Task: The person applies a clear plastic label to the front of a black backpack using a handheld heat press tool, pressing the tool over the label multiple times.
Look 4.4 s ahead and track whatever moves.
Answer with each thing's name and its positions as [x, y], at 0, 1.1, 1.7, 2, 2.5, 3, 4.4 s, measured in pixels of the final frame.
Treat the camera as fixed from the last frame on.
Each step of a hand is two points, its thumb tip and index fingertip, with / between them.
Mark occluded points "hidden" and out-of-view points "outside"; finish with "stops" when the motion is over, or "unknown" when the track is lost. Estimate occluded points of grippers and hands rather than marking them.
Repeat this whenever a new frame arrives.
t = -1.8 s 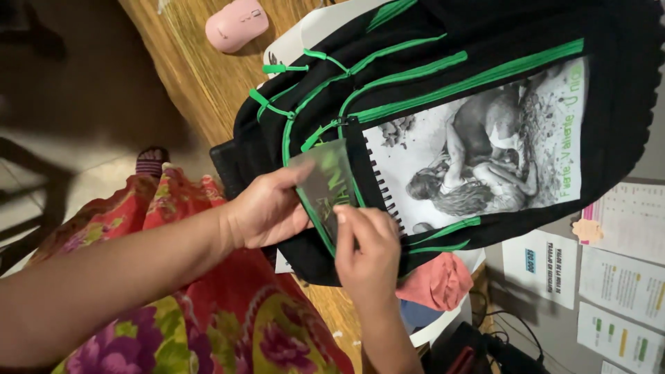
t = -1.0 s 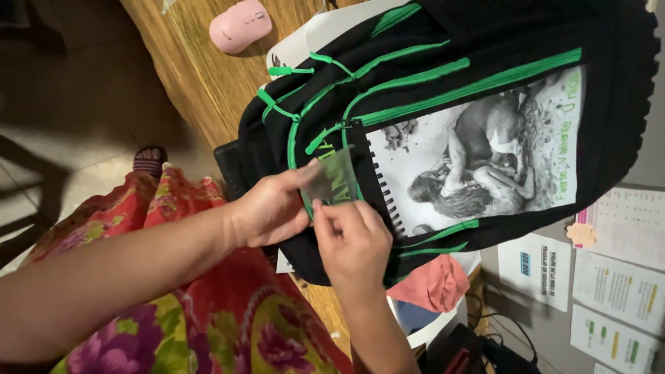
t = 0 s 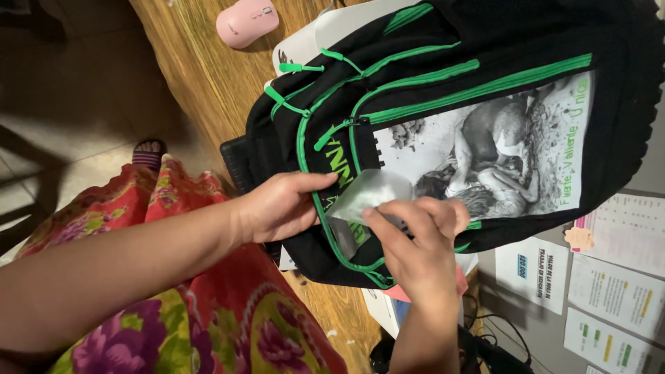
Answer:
clear plastic transfer film: [364, 206] [361, 213] [340, 186] [337, 177] [341, 176] [338, 187] [345, 233]
right hand: [379, 214]/[364, 212] [377, 234]/[370, 229] [351, 200]/[347, 192] [347, 199]/[341, 193] [350, 199]/[344, 194] [361, 197]/[357, 189] [361, 245]/[354, 238]

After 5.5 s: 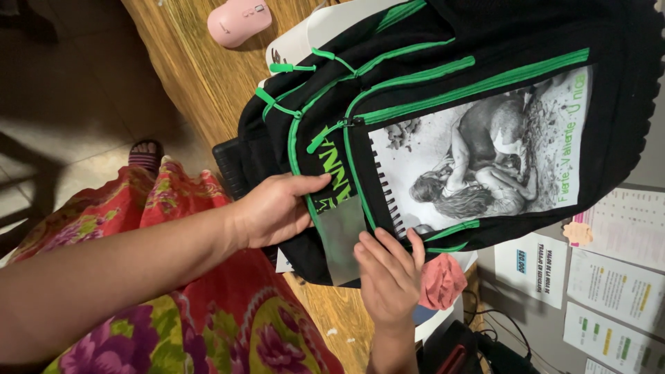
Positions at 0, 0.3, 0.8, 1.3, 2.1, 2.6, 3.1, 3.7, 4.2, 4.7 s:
clear plastic transfer film: [344, 240] [344, 240] [348, 243] [336, 203] [335, 198] [334, 195] [346, 208] [355, 236] [355, 243] [354, 243]
right hand: [362, 253]/[356, 251] [364, 255]/[356, 251] [370, 253]/[364, 251] [367, 228]/[373, 221] [358, 206]/[352, 197] [360, 208]/[354, 199] [383, 192]/[395, 171] [365, 217]/[367, 220] [369, 226]/[367, 233] [369, 231]/[368, 237]

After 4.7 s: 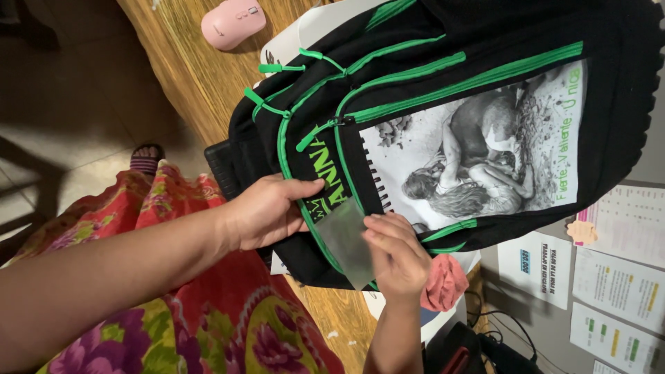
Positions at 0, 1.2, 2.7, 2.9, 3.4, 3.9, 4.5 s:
clear plastic transfer film: [348, 242] [331, 204] [329, 196] [337, 203] [330, 197] [354, 216] [347, 238]
left hand: [322, 182]/[325, 186] [327, 187]/[326, 193] [330, 185]/[328, 187] [343, 184]/[346, 183] [328, 189]/[346, 201] [335, 199]/[351, 208] [327, 189]/[346, 205]
right hand: [364, 230]/[363, 236] [341, 207]/[348, 211] [339, 206]/[344, 214] [372, 210]/[376, 217] [354, 209]/[358, 216] [353, 195]/[393, 177] [369, 254]/[359, 244]

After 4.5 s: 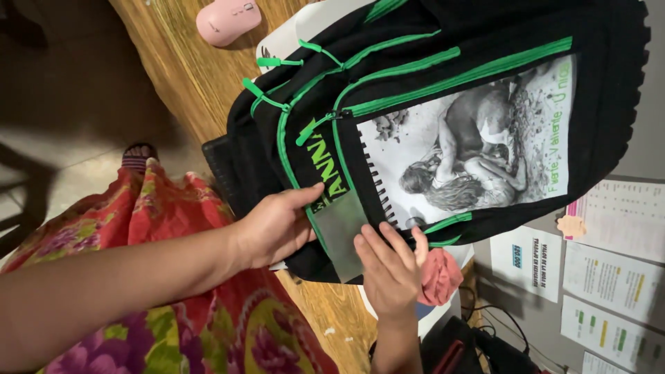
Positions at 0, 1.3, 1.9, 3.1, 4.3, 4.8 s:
clear plastic transfer film: [344, 235] [345, 236] [348, 239] [353, 244] stops
left hand: [323, 187]/[343, 202] [320, 184]/[339, 199] [319, 180]/[338, 194] [310, 165]/[341, 175] [310, 164]/[339, 172] [324, 176]/[343, 188]
right hand: [366, 250]/[356, 241] [372, 256]/[359, 246] [378, 260]/[365, 249] [389, 265]/[373, 256] [394, 273]/[379, 264] [387, 270]/[383, 263]

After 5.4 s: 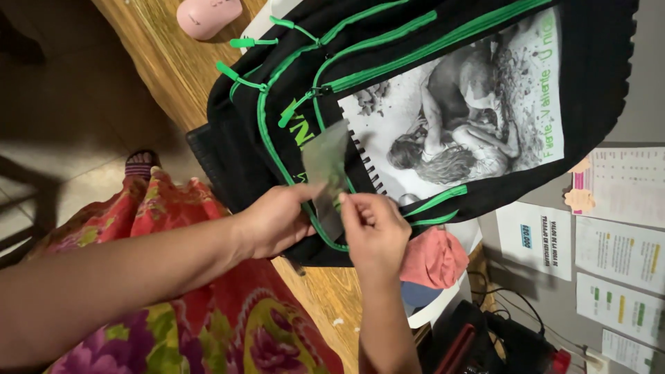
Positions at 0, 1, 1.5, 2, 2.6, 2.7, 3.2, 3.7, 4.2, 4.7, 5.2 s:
clear plastic transfer film: [327, 175] [315, 173] [332, 187] [368, 238] [369, 245] [368, 245] [368, 247] [370, 249] [371, 250] [330, 191] [320, 176]
left hand: [337, 188]/[337, 195] [328, 183]/[330, 192] [335, 189]/[331, 192] [327, 188]/[327, 194] [323, 186]/[321, 193] [321, 187]/[328, 196] [320, 188]/[332, 198] [320, 189]/[330, 197] [320, 188]/[331, 196] [321, 193]/[319, 193] [326, 191]/[323, 194]
right hand: [343, 194]/[352, 200] [343, 197]/[346, 205] [346, 192]/[397, 140] [368, 226]/[373, 225] [367, 235]/[372, 240] [372, 238]/[376, 240] [374, 246]/[377, 244] [376, 247]/[379, 246] [378, 250]/[382, 246] [358, 227]/[371, 220] [334, 209]/[338, 212]

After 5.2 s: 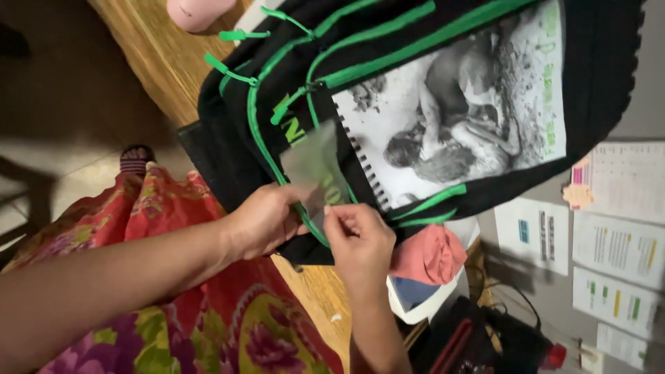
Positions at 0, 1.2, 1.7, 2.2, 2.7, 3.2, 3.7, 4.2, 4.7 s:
clear plastic transfer film: [316, 175] [314, 182] [310, 167] [316, 159] [299, 154] [314, 173] [306, 167] [308, 165] [303, 159]
left hand: [321, 190]/[318, 193] [321, 187]/[320, 185] [318, 185]/[318, 181] [334, 191]/[337, 195] [324, 193]/[324, 202] [331, 187]/[327, 197] [325, 191]/[323, 200] [328, 184]/[325, 197] [320, 197]/[322, 204]
right hand: [330, 208]/[334, 212] [338, 209]/[339, 216] [340, 209]/[341, 214] [351, 204]/[354, 209] [340, 210]/[343, 217] [346, 203]/[350, 209] [336, 213]/[341, 218] [340, 220]/[343, 226] [339, 213]/[346, 222]

